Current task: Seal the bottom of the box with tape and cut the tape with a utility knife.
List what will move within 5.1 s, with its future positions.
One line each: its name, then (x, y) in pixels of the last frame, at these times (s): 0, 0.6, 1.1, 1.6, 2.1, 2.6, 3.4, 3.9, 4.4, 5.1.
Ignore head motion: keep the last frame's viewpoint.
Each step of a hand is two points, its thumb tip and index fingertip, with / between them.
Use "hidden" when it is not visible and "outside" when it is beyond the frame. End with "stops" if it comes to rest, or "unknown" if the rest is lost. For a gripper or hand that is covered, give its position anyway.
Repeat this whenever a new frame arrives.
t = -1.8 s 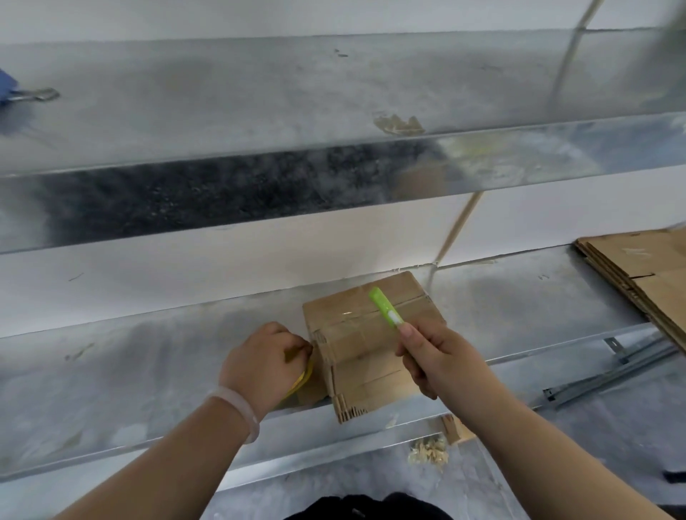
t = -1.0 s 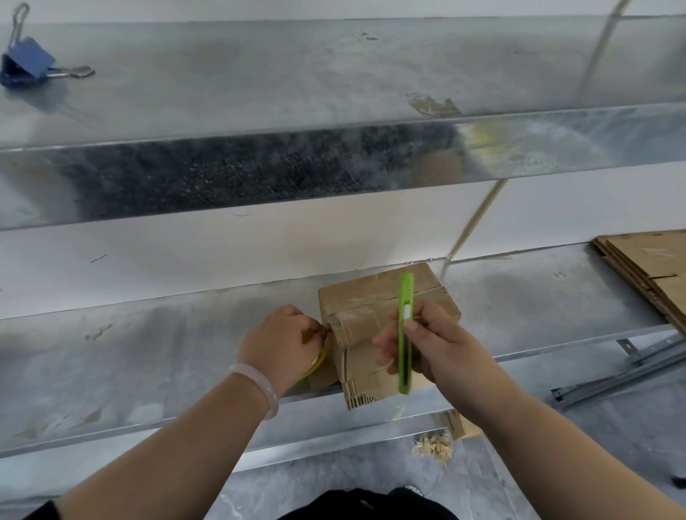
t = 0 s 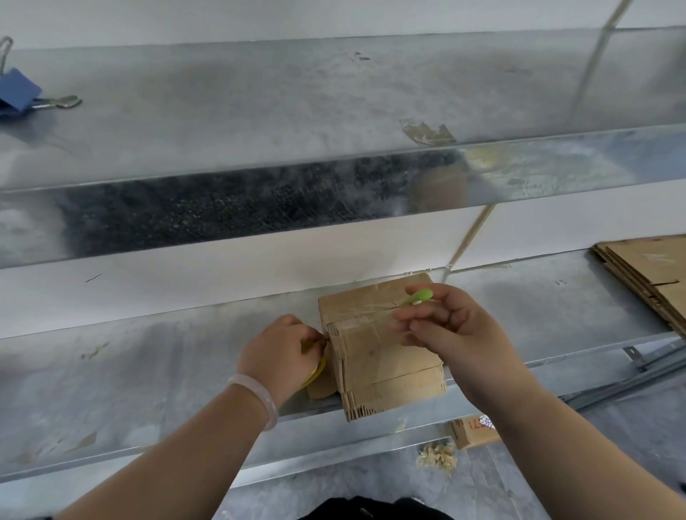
green utility knife: (416, 298) (400, 320) (394, 330) (405, 326) (437, 287) (430, 288) (386, 350) (379, 335) (368, 322) (369, 324)
right hand: (411, 324)/(405, 296) (396, 307)/(376, 304) (380, 313)/(376, 327) (399, 300)/(381, 311) (443, 273)/(419, 266) (433, 304)/(405, 310) (395, 359)/(377, 346) (382, 341)/(385, 344) (370, 323)/(371, 316) (371, 334)/(373, 323)

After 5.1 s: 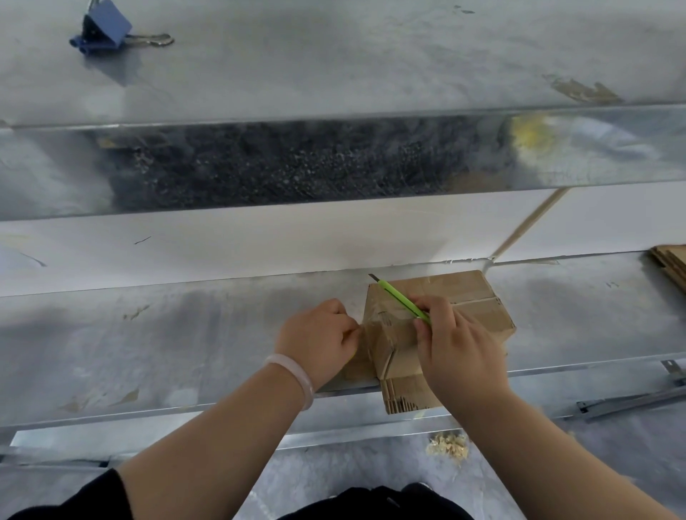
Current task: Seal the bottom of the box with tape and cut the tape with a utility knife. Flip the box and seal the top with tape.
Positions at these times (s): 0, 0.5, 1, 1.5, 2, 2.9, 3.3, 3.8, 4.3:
small brown cardboard box: (433, 337) (435, 332) (447, 326) (447, 326) (447, 326) (447, 326) (447, 326) (447, 326) (514, 323)
yellow tape roll: (346, 345) (346, 343) (348, 340) (357, 345) (364, 350) (345, 330) (355, 321) (331, 338) (351, 340)
green utility knife: (416, 310) (429, 311) (385, 345) (389, 335) (390, 334) (451, 351) (603, 304) (569, 315) (618, 319)
left hand: (361, 322)/(358, 326) (359, 319)/(360, 324) (362, 321)/(358, 316) (371, 322)/(368, 327) (378, 325)/(375, 332) (364, 321)/(360, 320) (367, 321)/(363, 316) (356, 359)/(360, 338) (449, 321)/(417, 291)
right hand: (418, 320)/(420, 309) (432, 321)/(429, 303) (396, 372)/(382, 314) (411, 377)/(392, 313) (411, 376)/(391, 313) (445, 366)/(425, 320) (596, 325)/(589, 278) (582, 338)/(562, 299) (549, 293)/(533, 263)

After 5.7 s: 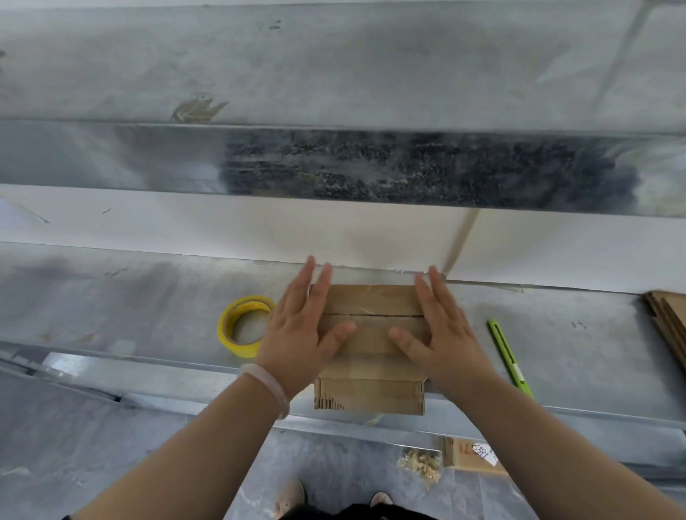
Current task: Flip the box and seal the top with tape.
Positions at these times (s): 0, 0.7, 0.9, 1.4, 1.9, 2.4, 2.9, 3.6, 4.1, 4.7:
small brown cardboard box: (371, 343) (371, 348) (371, 348) (370, 348) (393, 351) (404, 373) (404, 319) (389, 324) (380, 327) (390, 328)
yellow tape roll: (249, 326) (249, 326) (249, 326) (249, 326) (249, 326) (249, 326) (249, 326) (249, 326) (248, 323) (296, 338)
left hand: (353, 319)/(327, 263) (364, 337)/(367, 309) (360, 335)/(359, 306) (353, 321)/(307, 280) (355, 294)/(339, 256) (370, 298)/(364, 288) (401, 339)/(376, 284) (337, 350)/(317, 302) (254, 348)/(258, 339) (305, 347)/(326, 324)
right hand: (390, 329)/(415, 273) (386, 336)/(379, 308) (385, 339)/(386, 312) (393, 332)/(425, 285) (441, 306)/(426, 306) (444, 317)/(418, 327) (429, 303)/(430, 280) (405, 329)/(417, 275) (372, 343)/(390, 292) (346, 338)/(344, 337)

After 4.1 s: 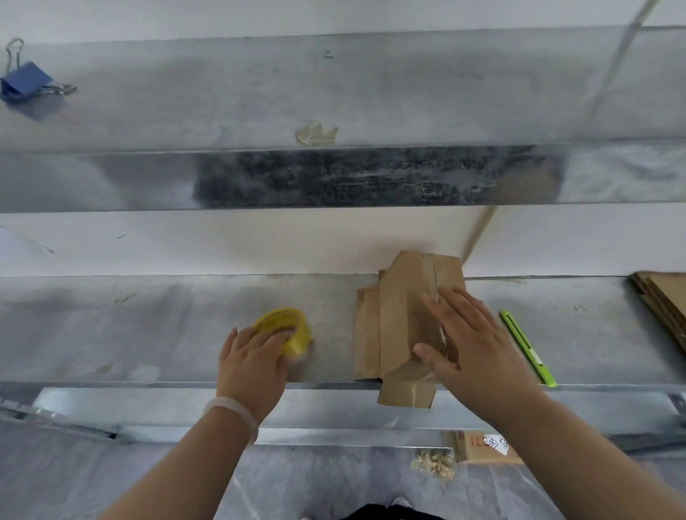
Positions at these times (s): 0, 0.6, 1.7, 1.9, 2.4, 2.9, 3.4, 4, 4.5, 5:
yellow tape roll: (281, 335) (359, 338) (404, 321) (370, 337) (370, 352) (359, 345) (361, 352) (363, 353) (357, 353) (351, 357)
left hand: (288, 359)/(289, 350) (366, 346)/(375, 325) (407, 325)/(380, 331) (378, 328)/(352, 341) (410, 357)/(383, 339) (394, 349)/(371, 331) (384, 352)/(375, 331) (389, 356)/(381, 333) (382, 353)/(379, 342) (367, 359)/(369, 339)
right hand: (418, 339)/(423, 290) (397, 335)/(396, 334) (517, 285)/(515, 301) (549, 304)/(542, 318) (543, 365)/(534, 372) (494, 355)/(491, 363) (450, 354)/(458, 362) (454, 351)/(451, 332) (424, 361)/(425, 332) (399, 356)/(390, 339)

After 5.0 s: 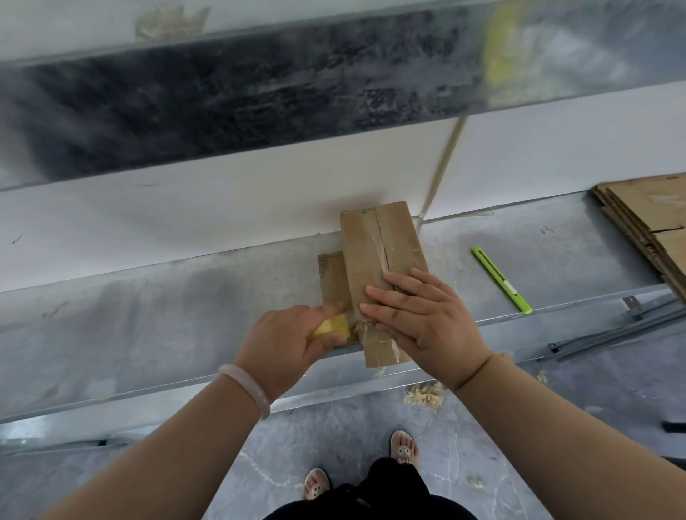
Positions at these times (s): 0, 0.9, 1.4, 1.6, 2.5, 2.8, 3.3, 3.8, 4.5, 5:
yellow tape roll: (325, 328) (302, 331) (321, 328) (327, 326) (320, 335) (307, 338) (300, 337) (301, 332) (291, 331) (280, 300)
green utility knife: (502, 280) (502, 280) (502, 280) (502, 280) (478, 306) (427, 360) (349, 361) (355, 355) (360, 367) (512, 289)
left hand: (342, 328)/(342, 304) (335, 340)/(327, 303) (344, 320)/(340, 327) (348, 322)/(345, 330) (343, 325)/(344, 328) (327, 323)/(336, 323) (327, 324)/(325, 327) (328, 321)/(326, 326) (310, 308)/(310, 309) (297, 311)/(298, 307)
right hand: (376, 316)/(364, 300) (377, 311)/(365, 298) (379, 316)/(367, 297) (452, 305)/(448, 267) (484, 331)/(477, 317) (429, 383)/(436, 397) (359, 400)/(352, 344) (365, 425)/(358, 352) (382, 395)/(368, 354) (517, 308)/(512, 282)

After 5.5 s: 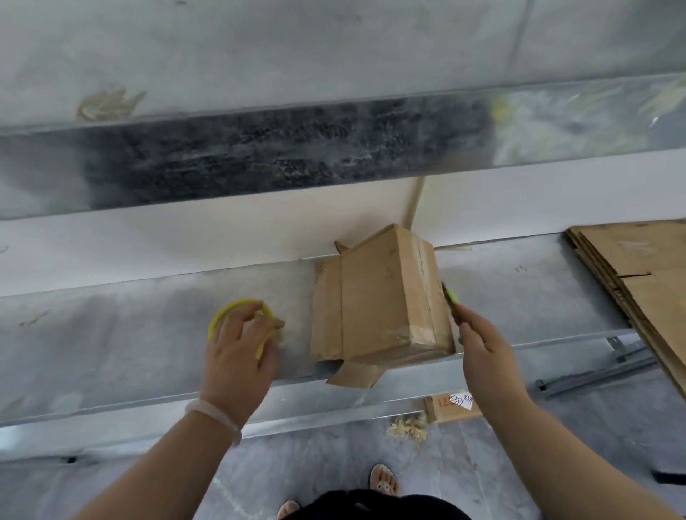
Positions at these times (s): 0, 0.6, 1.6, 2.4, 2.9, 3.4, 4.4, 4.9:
small brown cardboard box: (382, 302) (366, 310) (374, 305) (356, 315) (369, 317) (394, 298) (356, 315) (347, 312)
green utility knife: (454, 308) (468, 327) stops
left hand: (273, 338)/(280, 324) (341, 335)/(336, 304) (367, 336)/(347, 291) (300, 321)/(314, 311) (262, 270)/(291, 267) (326, 293)/(328, 279) (299, 323)/(291, 294) (245, 358)/(256, 340)
right hand: (464, 324)/(451, 301) (413, 319)/(404, 294) (422, 320)/(408, 298) (410, 321)/(399, 299) (428, 309)/(421, 240) (420, 322)/(457, 231) (374, 357)/(380, 287) (366, 351)/(366, 311)

